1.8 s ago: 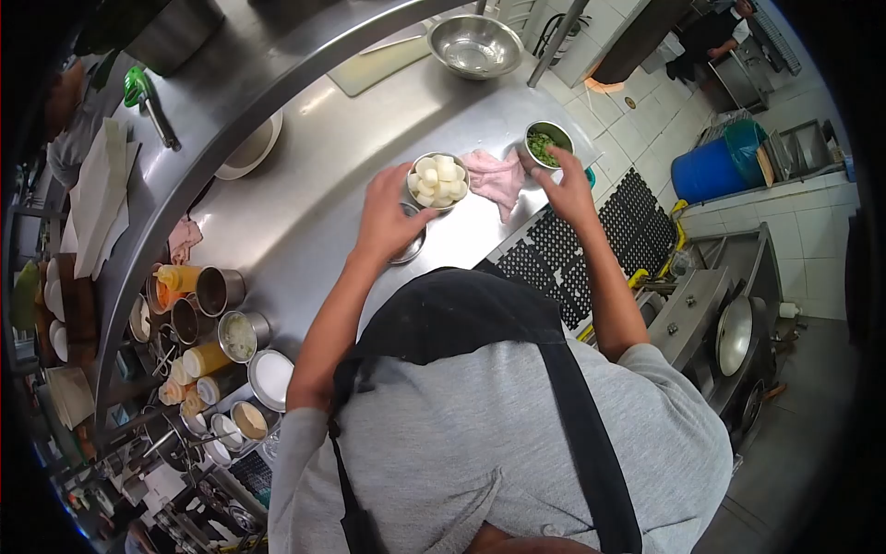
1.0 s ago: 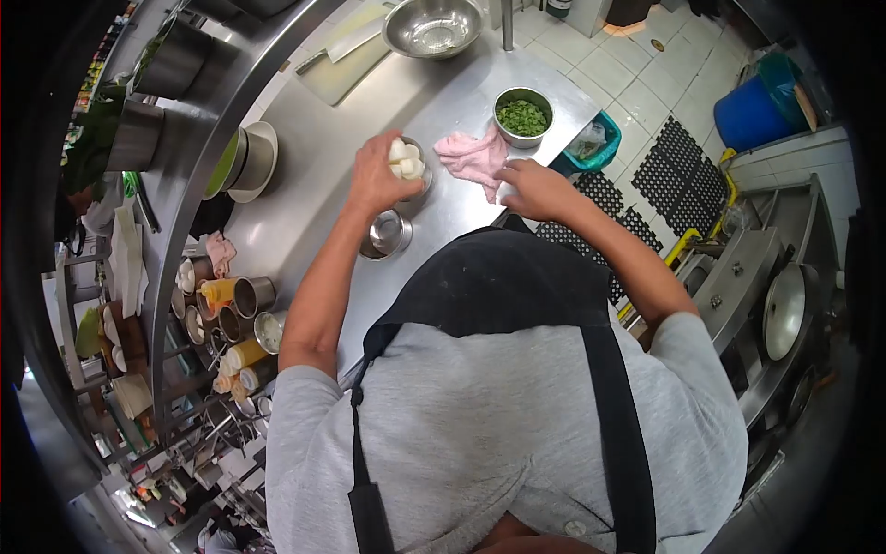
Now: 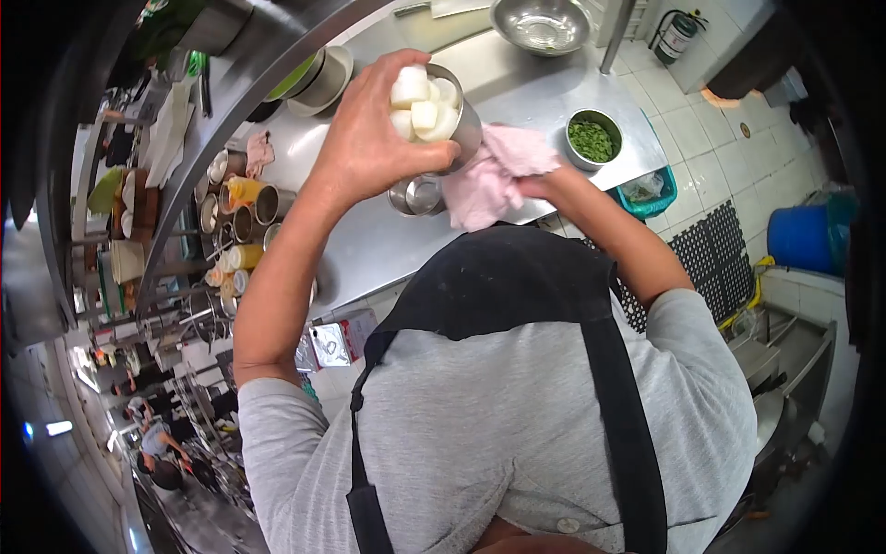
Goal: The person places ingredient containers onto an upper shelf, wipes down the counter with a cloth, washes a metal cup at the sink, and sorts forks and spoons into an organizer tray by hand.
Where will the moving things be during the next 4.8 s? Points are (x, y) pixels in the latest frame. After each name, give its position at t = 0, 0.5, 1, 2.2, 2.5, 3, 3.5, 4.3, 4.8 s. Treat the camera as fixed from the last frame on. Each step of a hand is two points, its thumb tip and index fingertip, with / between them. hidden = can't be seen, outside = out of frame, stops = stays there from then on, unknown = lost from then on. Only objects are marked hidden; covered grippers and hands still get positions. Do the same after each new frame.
steel container of white vegetable chunks: (432, 114) (245, 100) (215, 46) (218, 38) stops
steel container of chopped green herbs: (591, 140) (591, 140) (591, 135) outside outside outside outside hidden hidden
pink cloth: (494, 173) (488, 145) (495, 165) stops
steel container of leafy greens: (198, 24) (198, 24) (198, 24) (198, 24) (200, 8) outside outside hidden hidden
left hand: (443, 144)/(418, 60) (242, 105)/(218, 29) (215, 16)/(200, 2) (160, 82)/(148, 79) (172, 59)/(160, 42) (189, 38)/(185, 28) (151, 34)/(147, 33) unknown
right hand: (474, 150)/(461, 144) (497, 172)/(487, 159) (579, 150)/(588, 115) outside (264, 4)/outside outside outside unknown

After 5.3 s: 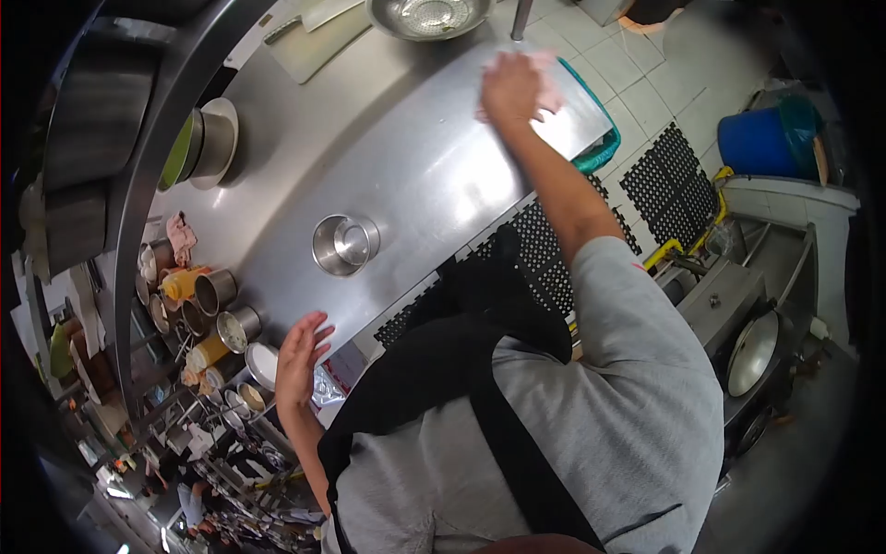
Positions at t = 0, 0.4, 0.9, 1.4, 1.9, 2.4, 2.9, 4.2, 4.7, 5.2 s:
pink cloth: (523, 86) (416, 173) (502, 121) (385, 247) (478, 140) (478, 140) (478, 140) (478, 140) hidden hidden
empty steel cup: (345, 242) (345, 244) (295, 296) (256, 292) (338, 291) (530, 345) (806, 304) hidden hidden hidden
left hand: (306, 327)/(314, 312) (321, 251)/(323, 261) (286, 314)/(290, 317) (237, 310)/(237, 325) (296, 296)/(292, 306) (470, 341)/(471, 343) (635, 379)/(620, 376) (756, 212)/(743, 213) (791, 242)/(781, 239) (812, 201)/(806, 198)
right hand: (485, 74)/(500, 59) (396, 198)/(381, 178) (451, 113)/(466, 92) (363, 278)/(347, 272) (387, 321)/(356, 260) (578, 391)/(589, 371) (812, 365)/(804, 350) unknown

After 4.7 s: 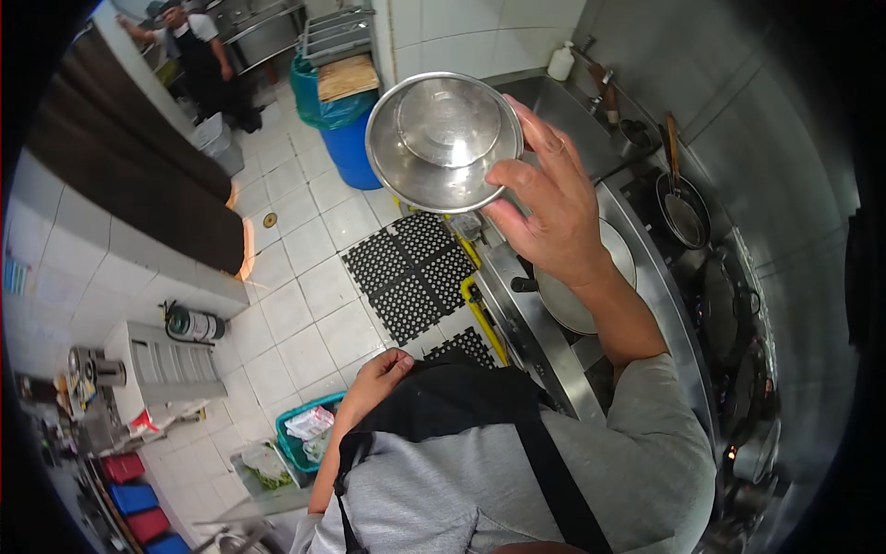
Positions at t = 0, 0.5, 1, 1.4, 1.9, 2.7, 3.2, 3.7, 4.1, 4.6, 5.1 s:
empty steel cup: (444, 141) (400, 22) outside outside (554, 8) (568, 40) (570, 83) (596, 79) stops
faucet handle: hidden hidden hidden (593, 100) (593, 100) (593, 100) (593, 100) (593, 95) (589, 89) (588, 80) (587, 79)
left hand: (410, 360)/(411, 367) (364, 219)/(363, 230) (380, 162)/(380, 172) (433, 11)/(459, 5) (518, 18)/(541, 20) (552, 30)/(565, 43) (580, 82)/(578, 90) (591, 98)/(592, 98) (589, 88)/(588, 89) (587, 85)/(590, 87) (582, 92)/(590, 90)
right hand: (484, 197)/(498, 173) (432, 51)/(432, 37) (421, 13)/(426, 5) (491, 12)/(498, 11) (563, 33)/(570, 30) (562, 53)/(577, 50) (570, 87)/(581, 89) (591, 86)/(599, 87) stops

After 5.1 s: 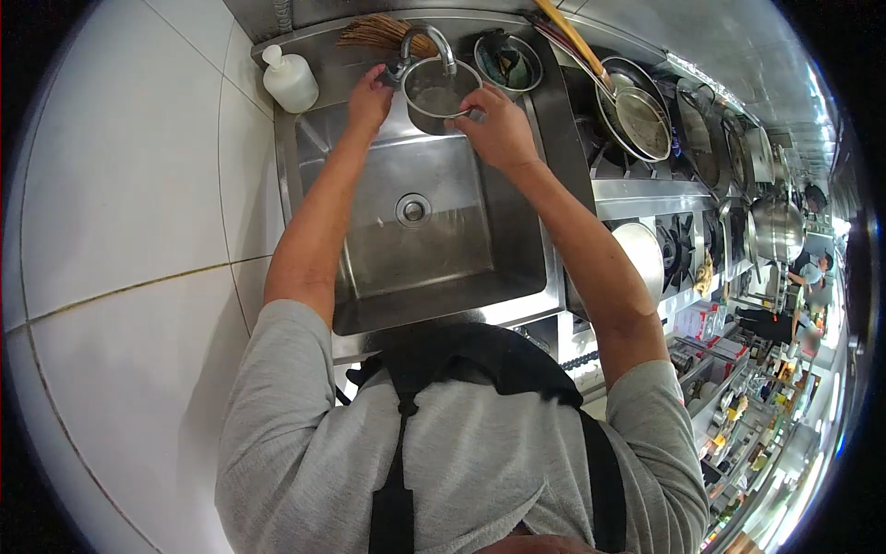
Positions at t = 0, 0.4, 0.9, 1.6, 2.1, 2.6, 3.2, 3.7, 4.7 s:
empty steel cup: (442, 94) (442, 93) (438, 88) (444, 89) (443, 88) (445, 89) (448, 89) (450, 90) (646, 446)
left hand: (389, 92)/(384, 69) (394, 101)/(396, 73) (397, 120)/(408, 93) (400, 252)/(400, 247) (390, 258)/(387, 253) (390, 264)/(386, 260) (388, 272)/(388, 270) (389, 274)/(388, 270) (459, 285)/(460, 272)

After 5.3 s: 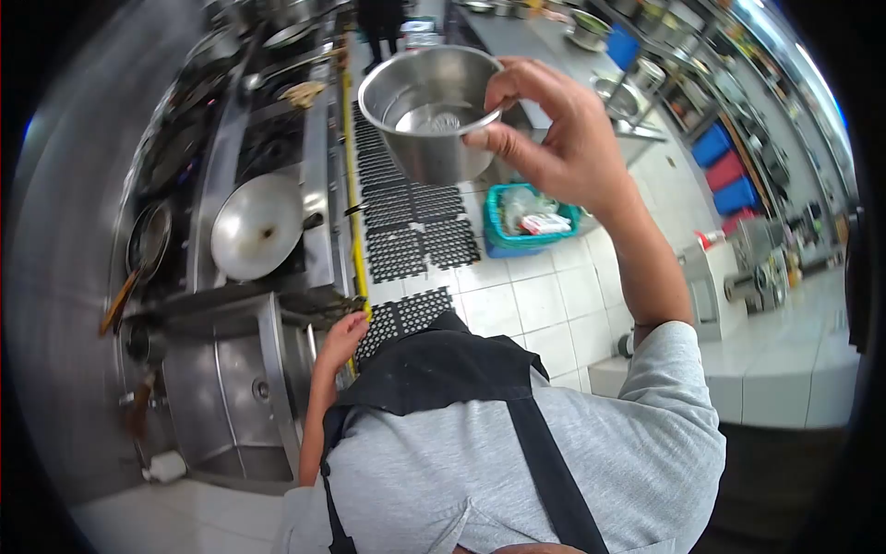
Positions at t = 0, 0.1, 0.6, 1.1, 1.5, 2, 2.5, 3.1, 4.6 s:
empty steel cup: (433, 114) (522, 88) (715, 28) hidden hidden hidden hidden hidden hidden
left hand: (365, 321)/(367, 315) (384, 321)/(386, 316) (410, 303)/(412, 307) (441, 233)/(439, 233) (484, 213)/(485, 214) (602, 98)/(615, 97) (738, 19)/outside (774, 74)/(788, 64) unknown
right hand: (470, 147)/(498, 102) (557, 114)/(579, 83) unknown

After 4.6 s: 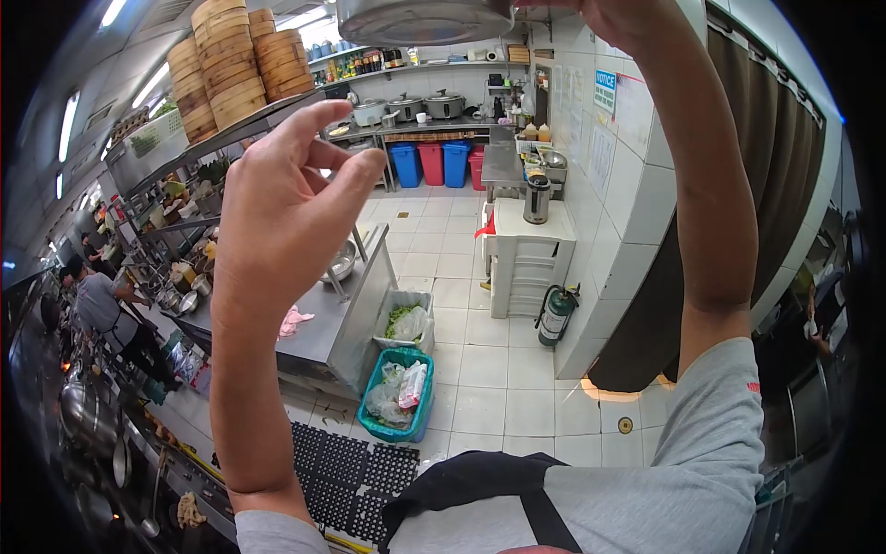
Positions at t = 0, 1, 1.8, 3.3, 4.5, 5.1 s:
empty steel cup: (426, 19) (411, 25) (415, 30) (441, 31) (477, 2) (460, 13)
left hand: (365, 158)/(339, 113) (429, 159)/(396, 124) (449, 164)/(405, 89) (508, 177)/(486, 154) (462, 229)/(342, 110) (468, 262)/(355, 112)

